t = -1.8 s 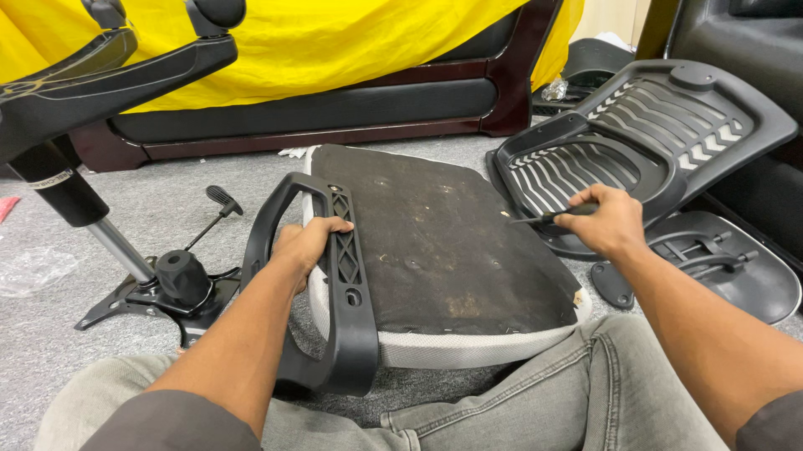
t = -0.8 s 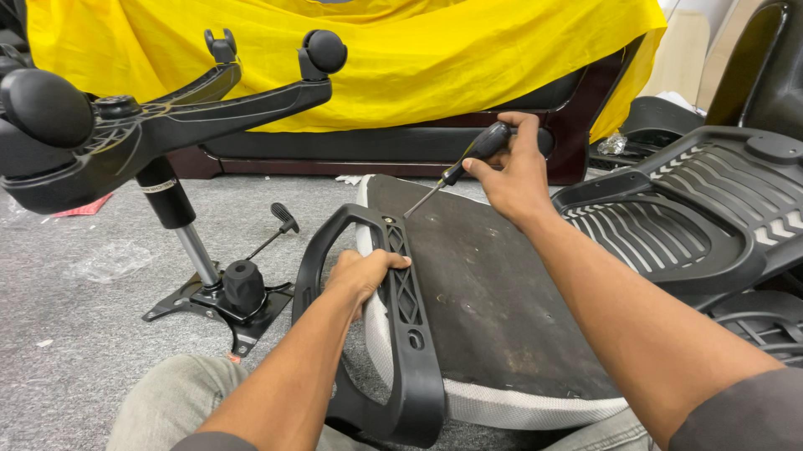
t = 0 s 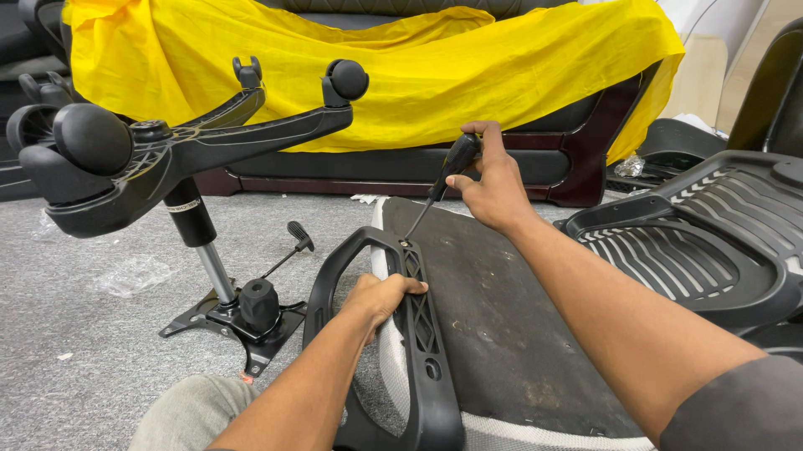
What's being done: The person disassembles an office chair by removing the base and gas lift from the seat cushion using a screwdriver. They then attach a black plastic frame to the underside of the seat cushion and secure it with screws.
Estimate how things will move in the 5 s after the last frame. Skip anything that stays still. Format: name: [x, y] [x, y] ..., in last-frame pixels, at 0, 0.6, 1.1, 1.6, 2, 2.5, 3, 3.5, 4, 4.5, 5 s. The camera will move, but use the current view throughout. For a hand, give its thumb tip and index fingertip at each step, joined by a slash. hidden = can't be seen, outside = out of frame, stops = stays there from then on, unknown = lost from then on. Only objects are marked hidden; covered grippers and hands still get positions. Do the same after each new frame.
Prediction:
right hand: [450, 179]/[467, 132] [435, 180]/[448, 130] [433, 157]/[450, 126] [436, 141]/[465, 166] [439, 153]/[458, 162] [436, 160]/[449, 160] [438, 158]/[451, 169] [440, 160]/[472, 177] [436, 152]/[452, 154] [449, 163]/[466, 176] [449, 177]/[451, 165]

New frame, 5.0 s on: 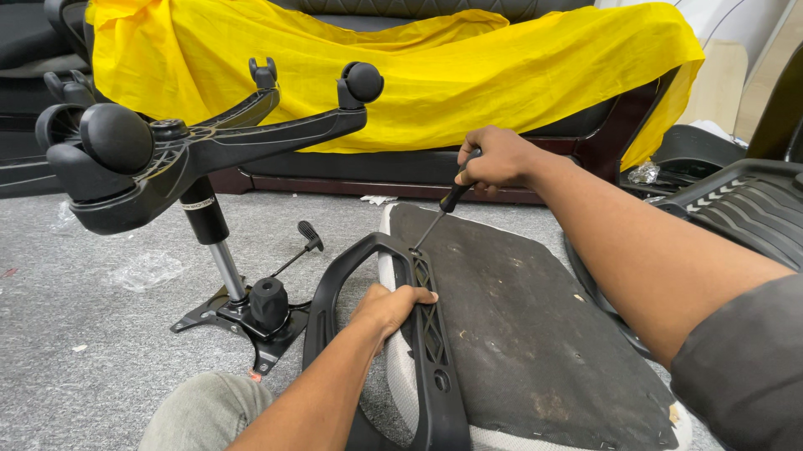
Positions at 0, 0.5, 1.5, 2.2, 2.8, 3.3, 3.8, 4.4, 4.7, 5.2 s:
left hand: [431, 301]/[419, 318] [432, 299]/[411, 311] [432, 299]/[413, 311] [435, 300]/[402, 306] [434, 300]/[399, 308] [434, 298]/[397, 303] stops
right hand: [462, 180]/[465, 168] [460, 179]/[463, 167] [474, 182]/[461, 173] [482, 185]/[465, 175] [482, 185]/[467, 176] [482, 185]/[467, 176] [478, 177]/[468, 168] [462, 174]/[465, 168] [461, 169]/[470, 174] [465, 179]/[467, 171]

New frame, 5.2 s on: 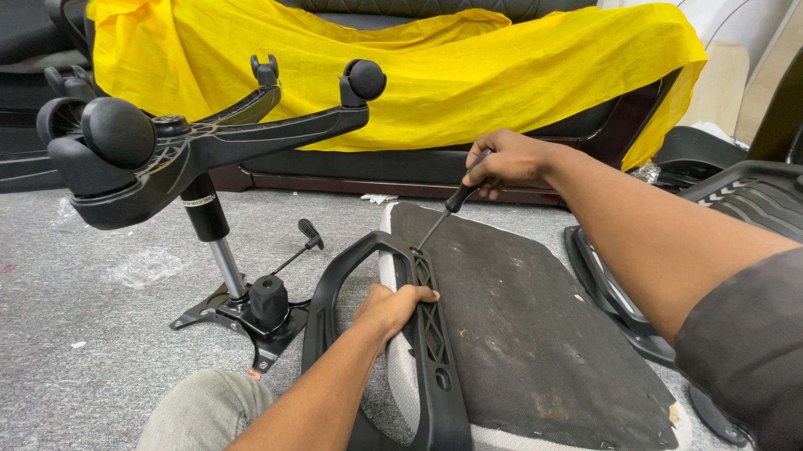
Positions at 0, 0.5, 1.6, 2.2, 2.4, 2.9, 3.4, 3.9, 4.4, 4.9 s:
right hand: [467, 179]/[469, 171] [465, 174]/[482, 181] [472, 179]/[475, 176] [474, 173]/[477, 175] [475, 173]/[477, 175] [472, 171]/[472, 172] [471, 170]/[473, 173] [467, 166]/[487, 177] [465, 172]/[477, 174] [479, 183]/[480, 180]

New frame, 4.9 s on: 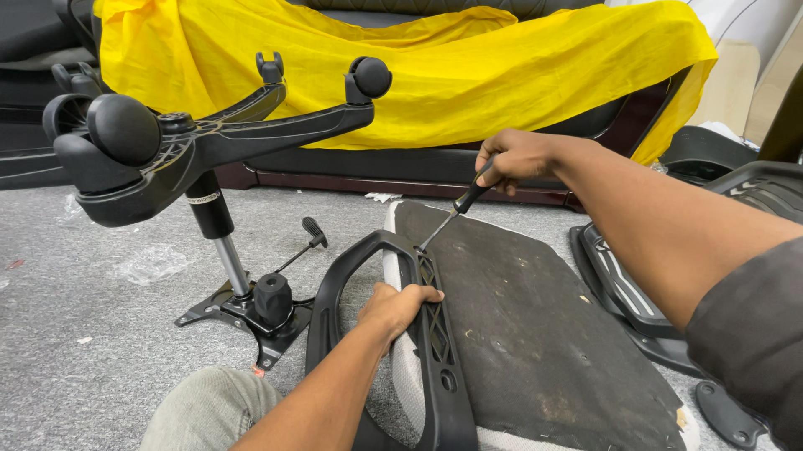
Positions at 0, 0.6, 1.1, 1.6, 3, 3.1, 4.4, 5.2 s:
right hand: [481, 182]/[483, 179] [466, 170]/[492, 189] [464, 172]/[482, 181] [473, 174]/[479, 179] [487, 173]/[477, 164] [482, 175]/[471, 166] [461, 174]/[468, 173] [463, 182]/[471, 179]

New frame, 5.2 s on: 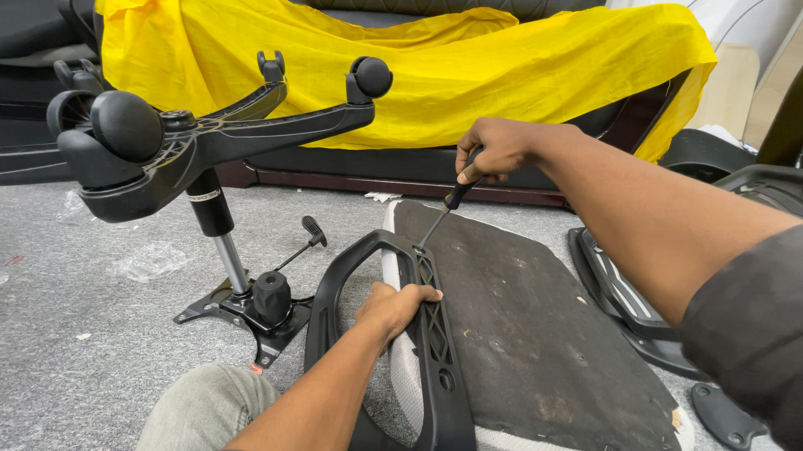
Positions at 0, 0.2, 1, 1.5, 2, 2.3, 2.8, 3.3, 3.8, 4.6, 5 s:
right hand: [464, 183]/[471, 181] [455, 179]/[467, 176] [472, 192]/[478, 187] [470, 181]/[471, 177] [470, 178]/[470, 176] [469, 178]/[468, 175] [466, 177]/[467, 176] [467, 176]/[468, 176] [464, 178]/[467, 176] [457, 165]/[460, 155] [450, 163]/[476, 167]

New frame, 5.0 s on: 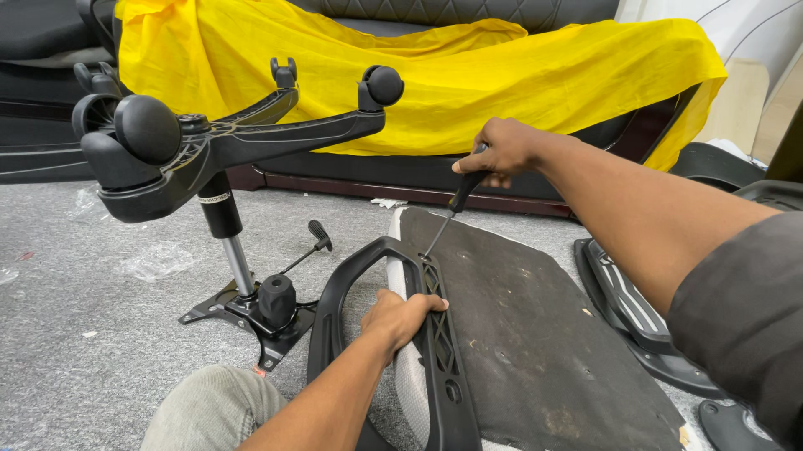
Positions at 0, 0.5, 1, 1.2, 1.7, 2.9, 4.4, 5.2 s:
right hand: [457, 170]/[483, 175] [460, 169]/[467, 169] [457, 167]/[470, 173] [451, 168]/[464, 173] [461, 172]/[463, 170] [471, 178]/[490, 182] [469, 182]/[487, 187] [464, 185]/[470, 176]

